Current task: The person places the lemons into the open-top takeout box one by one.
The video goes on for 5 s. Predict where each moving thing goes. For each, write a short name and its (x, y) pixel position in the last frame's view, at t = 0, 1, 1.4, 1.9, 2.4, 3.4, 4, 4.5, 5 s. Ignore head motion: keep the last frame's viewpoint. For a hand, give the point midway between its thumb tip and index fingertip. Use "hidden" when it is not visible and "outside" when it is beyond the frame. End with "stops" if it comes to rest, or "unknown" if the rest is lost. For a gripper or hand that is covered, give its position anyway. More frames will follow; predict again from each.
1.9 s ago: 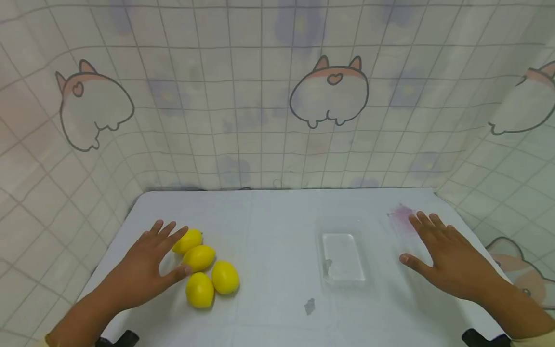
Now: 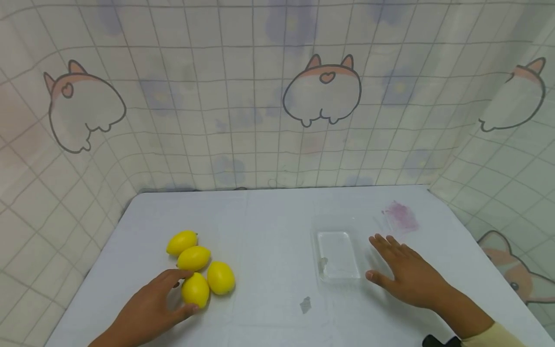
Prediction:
yellow lemon: (195, 290) (198, 294) (198, 294) (194, 280) (209, 267) (232, 257) (243, 253) (250, 250) (262, 248)
yellow lemon: (221, 278) (221, 278) (221, 278) (221, 278) (212, 293) (177, 339) stops
left hand: (201, 288) (207, 290) (206, 289) (200, 276) (215, 263) (236, 253) (246, 250) (254, 248) (264, 246)

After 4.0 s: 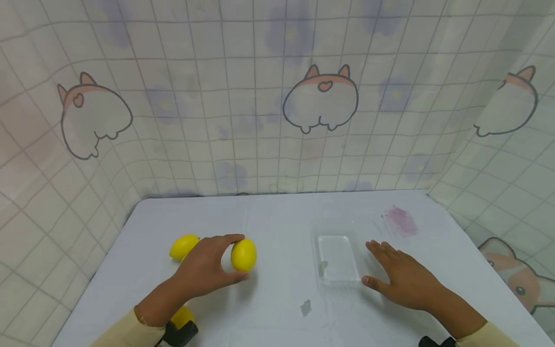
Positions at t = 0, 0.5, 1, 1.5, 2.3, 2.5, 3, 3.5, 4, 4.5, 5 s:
yellow lemon: (244, 255) (251, 253) (262, 251) (272, 251) (282, 252) (286, 253) (294, 255) (299, 257) (305, 257) (311, 257) (318, 256)
left hand: (247, 253) (254, 251) (264, 249) (274, 249) (284, 249) (288, 251) (295, 252) (300, 254) (306, 255) (312, 255) (318, 254)

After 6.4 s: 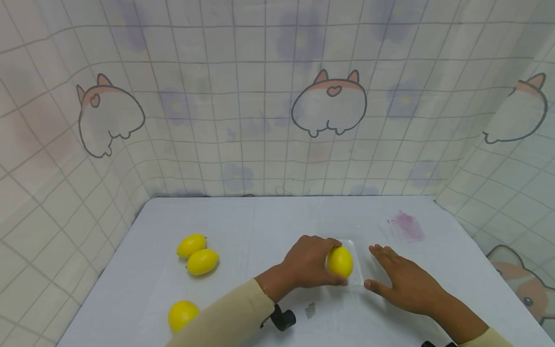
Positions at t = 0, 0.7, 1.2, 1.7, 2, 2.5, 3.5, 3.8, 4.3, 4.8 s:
yellow lemon: (341, 262) (345, 262) (349, 262) (352, 263) (354, 264) stops
left hand: (342, 260) (346, 259) (350, 260) (352, 261) (352, 262) (352, 265) (345, 257) (334, 254) (319, 252) (302, 249)

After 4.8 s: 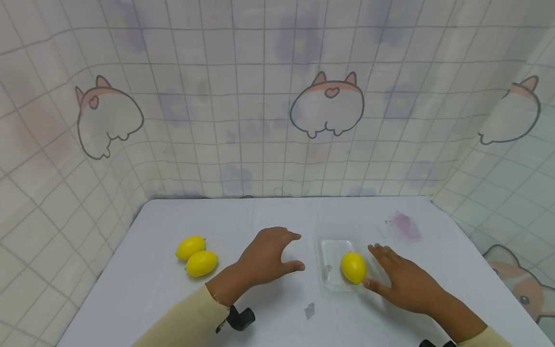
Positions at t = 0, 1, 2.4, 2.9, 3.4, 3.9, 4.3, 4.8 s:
left hand: (301, 249) (266, 251) (231, 262) (218, 268) (208, 278) (200, 286) (196, 299) (190, 307)

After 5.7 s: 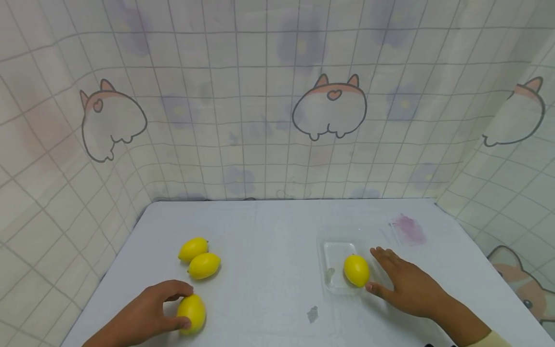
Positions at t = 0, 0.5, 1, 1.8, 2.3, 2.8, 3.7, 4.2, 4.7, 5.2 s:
yellow lemon: (192, 314) (192, 311) (195, 311) (208, 309) (226, 298) (238, 289) (257, 276) (265, 272) (270, 270) (275, 267)
left hand: (196, 304) (197, 304) (201, 304) (215, 301) (230, 291) (241, 283) (260, 270) (268, 267) (272, 264) (277, 262)

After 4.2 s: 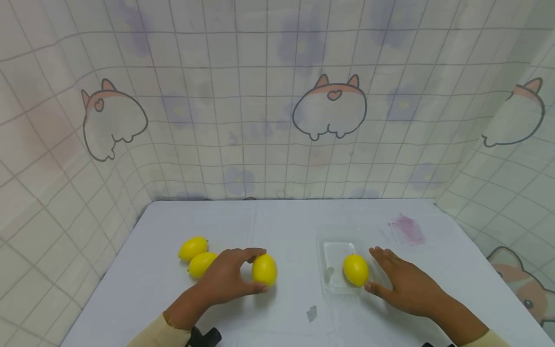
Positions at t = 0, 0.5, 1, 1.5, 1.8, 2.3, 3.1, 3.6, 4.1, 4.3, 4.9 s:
yellow lemon: (265, 271) (270, 269) (275, 266) (280, 265) (283, 264) (288, 263) (298, 261) (304, 261) (312, 261) (315, 261) (326, 260)
left hand: (267, 266) (272, 263) (277, 261) (282, 260) (285, 259) (289, 258) (299, 257) (306, 257) (313, 256) (317, 256) (327, 256)

